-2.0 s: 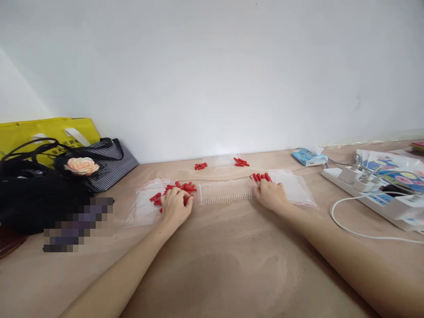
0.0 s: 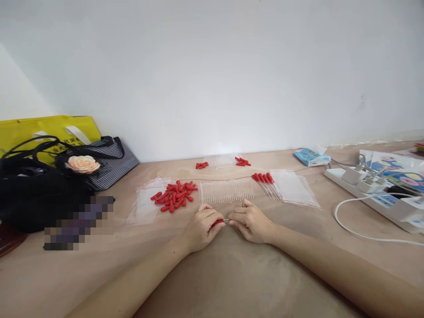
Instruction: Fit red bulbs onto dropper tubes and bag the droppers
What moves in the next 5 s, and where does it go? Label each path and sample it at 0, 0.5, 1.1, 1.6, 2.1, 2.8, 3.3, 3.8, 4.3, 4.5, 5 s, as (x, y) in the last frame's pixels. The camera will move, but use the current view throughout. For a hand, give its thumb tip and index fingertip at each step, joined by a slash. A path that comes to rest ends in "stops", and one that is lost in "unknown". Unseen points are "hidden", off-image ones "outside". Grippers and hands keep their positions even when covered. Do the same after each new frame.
red rubber bulb: (218, 222) (216, 218) (262, 172) stops
clear dropper tube: (227, 221) (226, 218) (267, 183) hidden hidden hidden hidden hidden hidden hidden hidden
red rubber bulb: hidden hidden hidden hidden (190, 185) (214, 213) (213, 212) (213, 216) (216, 223) (216, 223) (215, 220)
clear dropper tube: hidden hidden hidden hidden (253, 186) (229, 210) (225, 212) (225, 216) (226, 223) (226, 223) (224, 220)
left hand: (223, 222)/(224, 226) (217, 219)/(221, 217) (211, 212)/(212, 200) (202, 204)/(201, 206) (192, 187)/(192, 188) (215, 216)/(220, 214) (216, 214)/(220, 214) (218, 216)/(221, 220) (221, 224)/(222, 229) (221, 223)/(222, 229) (220, 221)/(221, 224)
right hand: (231, 221)/(230, 226) (234, 219)/(234, 221) (267, 183)/(272, 182) (251, 185)/(255, 185) (254, 180)/(256, 184) (236, 214)/(229, 213) (232, 219)/(225, 216) (232, 221)/(223, 218) (233, 224)/(226, 226) (230, 223)/(224, 226) (226, 221)/(222, 222)

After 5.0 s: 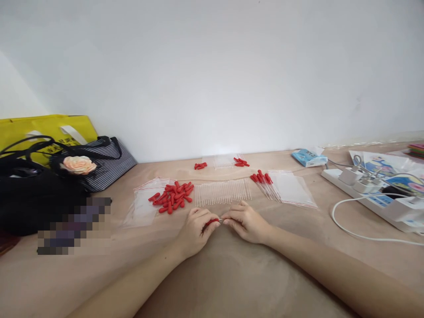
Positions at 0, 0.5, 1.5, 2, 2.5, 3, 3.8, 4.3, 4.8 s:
red rubber bulb: (215, 221) (215, 219) (260, 173) hidden hidden hidden hidden hidden hidden
clear dropper tube: (223, 221) (225, 220) (264, 182) hidden hidden hidden hidden hidden hidden
red rubber bulb: hidden hidden hidden (186, 199) (203, 210) (215, 221) (213, 216) (213, 223) (213, 226)
clear dropper tube: hidden hidden hidden (249, 188) (246, 180) (231, 209) (224, 217) (224, 223) (225, 224)
left hand: (219, 223)/(220, 226) (216, 223)/(217, 222) (209, 217)/(208, 217) (189, 200)/(190, 199) (203, 211)/(208, 211) (218, 226)/(217, 218) (216, 219)/(219, 219) (217, 224)/(218, 229) (218, 227)/(218, 231)
right hand: (226, 222)/(222, 223) (228, 224)/(229, 224) (256, 185)/(257, 189) (250, 187)/(251, 182) (247, 185)/(248, 188) (242, 213)/(234, 211) (235, 222)/(226, 219) (235, 224)/(226, 224) (232, 225)/(227, 227)

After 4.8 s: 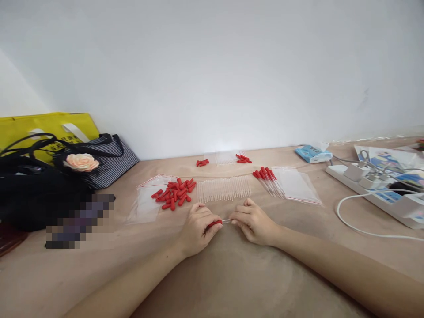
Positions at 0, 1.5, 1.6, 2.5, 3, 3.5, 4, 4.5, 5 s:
red rubber bulb: (216, 223) (255, 175) (254, 177) stops
clear dropper tube: (227, 221) (260, 184) (258, 186) hidden hidden (258, 190) stops
red rubber bulb: hidden hidden hidden (179, 202) (203, 204) (216, 214) (214, 216) (218, 225) (219, 225)
clear dropper tube: hidden hidden hidden (249, 188) (248, 180) (231, 213) (226, 216) (229, 225) (228, 224)
left hand: (220, 223)/(220, 227) (219, 222)/(221, 212) (219, 222)/(222, 212) (185, 201)/(179, 202) (200, 207)/(200, 210) (216, 216)/(222, 214) (219, 216)/(222, 219) (223, 227)/(223, 230) (223, 226)/(224, 230)
right hand: (234, 221)/(229, 224) (260, 183)/(259, 184) (258, 184)/(257, 185) (248, 184)/(252, 185) (248, 182)/(250, 186) (239, 218)/(230, 214) (236, 223)/(227, 220) (237, 224)/(236, 228) (233, 224)/(232, 229)

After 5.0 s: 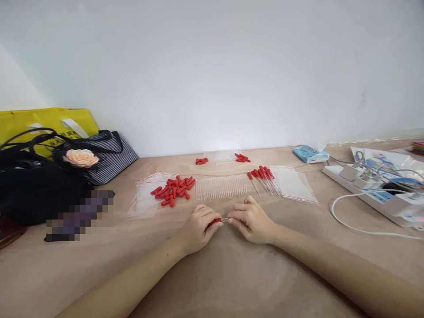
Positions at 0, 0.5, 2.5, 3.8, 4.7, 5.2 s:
red rubber bulb: hidden hidden (184, 194) (219, 212) (219, 219) (218, 221)
clear dropper tube: hidden hidden (245, 184) (231, 208) (229, 218) (227, 221)
left hand: (221, 222)/(221, 226) (222, 225)/(223, 227) (188, 195)/(187, 197) (221, 215)/(226, 212) (223, 221)/(223, 223) (223, 223)/(223, 223)
right hand: (231, 220)/(230, 225) (230, 222)/(231, 231) (246, 180)/(248, 184) (239, 213)/(232, 212) (239, 218)/(233, 220) (233, 219)/(228, 220)

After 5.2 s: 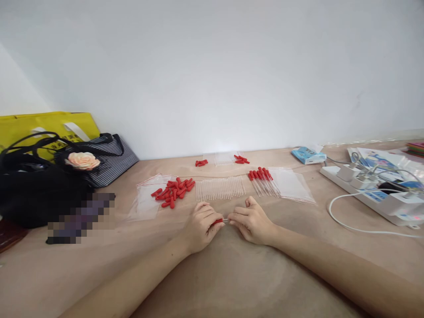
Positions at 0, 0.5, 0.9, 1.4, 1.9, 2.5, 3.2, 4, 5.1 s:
red rubber bulb: (218, 221) (220, 209) (248, 175) stops
clear dropper tube: (227, 221) (232, 210) (252, 184) hidden hidden (253, 187) stops
red rubber bulb: hidden hidden hidden hidden (168, 192) (173, 195) (215, 210) (218, 220) (223, 209)
clear dropper tube: hidden hidden hidden hidden (242, 185) (243, 194) (230, 210) (229, 220) (235, 210)
left hand: (223, 223)/(223, 223) (220, 219)/(218, 205) (218, 218)/(218, 213) (218, 217)/(218, 214) (183, 194)/(171, 191) (179, 199)/(174, 196) (217, 213)/(219, 214) (222, 221)/(224, 224) (218, 215)/(222, 206)
right hand: (232, 219)/(228, 221) (239, 211)/(237, 210) (252, 181)/(252, 179) (245, 181)/(246, 182) (243, 180)/(244, 182) (247, 198)/(246, 200) (237, 214)/(232, 214) (236, 220)/(233, 223) (241, 211)/(237, 211)

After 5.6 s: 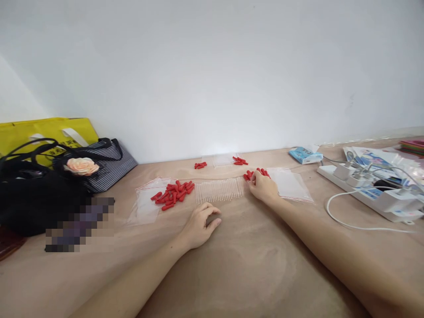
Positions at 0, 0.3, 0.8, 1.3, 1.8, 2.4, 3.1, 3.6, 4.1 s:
red rubber bulb: hidden hidden hidden (169, 204) (196, 206) (216, 212) (219, 220) (220, 221) (220, 217)
clear dropper tube: hidden hidden (240, 188) (239, 181) (230, 207) (228, 210) (229, 220) (228, 221) (229, 216)
left hand: (219, 219)/(222, 216) (219, 219)/(222, 217) (219, 220)/(223, 217) (174, 207)/(170, 205) (190, 210)/(190, 208) (219, 216)/(221, 214) (221, 220)/(222, 224) (224, 224)/(224, 226) (221, 220)/(224, 212)
right hand: (252, 181)/(253, 180) (250, 182)/(252, 183) (241, 184)/(244, 184) (241, 183)/(243, 185) (239, 210)/(239, 213) (237, 215)/(230, 213) (238, 219)/(234, 223) (232, 221)/(229, 224) (234, 217)/(232, 218)

